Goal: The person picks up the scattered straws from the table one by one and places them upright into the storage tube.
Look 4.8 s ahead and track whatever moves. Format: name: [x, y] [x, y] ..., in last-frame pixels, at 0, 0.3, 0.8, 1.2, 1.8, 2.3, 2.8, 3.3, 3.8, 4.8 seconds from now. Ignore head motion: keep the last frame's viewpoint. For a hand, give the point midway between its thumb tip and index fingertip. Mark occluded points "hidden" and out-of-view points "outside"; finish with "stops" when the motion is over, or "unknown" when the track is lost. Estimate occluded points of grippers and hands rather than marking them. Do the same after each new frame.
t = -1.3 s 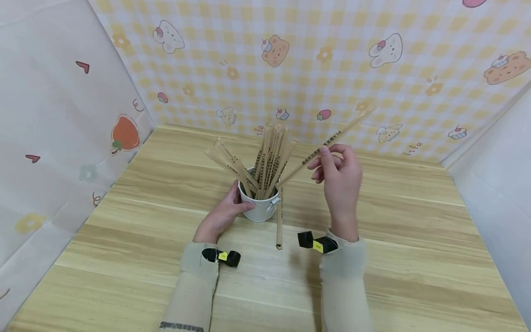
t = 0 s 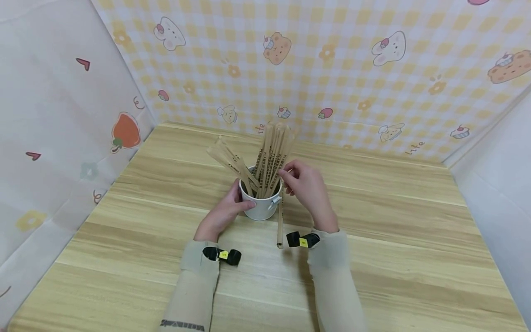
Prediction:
straw in brown paper wrapper: [280, 216] [280, 216] [280, 216] [280, 216] [280, 216] [280, 215] [290, 214] [292, 213] [301, 187] [339, 149]
right hand: [277, 174] [277, 175] [282, 173] [283, 180] [282, 194] [281, 199] [280, 200] [283, 197] [298, 172] [335, 148]

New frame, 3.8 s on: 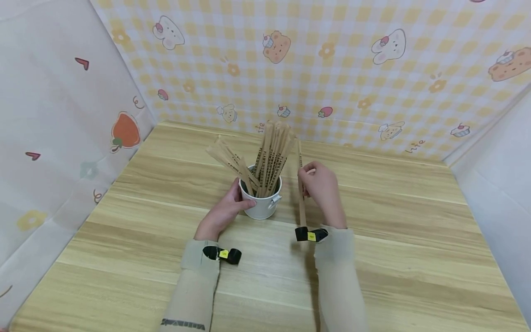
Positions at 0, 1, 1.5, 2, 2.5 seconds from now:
straw in brown paper wrapper: [301, 186] [338, 148] [324, 149] [294, 161] [278, 169]
right hand: [298, 171] [334, 147] [319, 150] [291, 162] [276, 176]

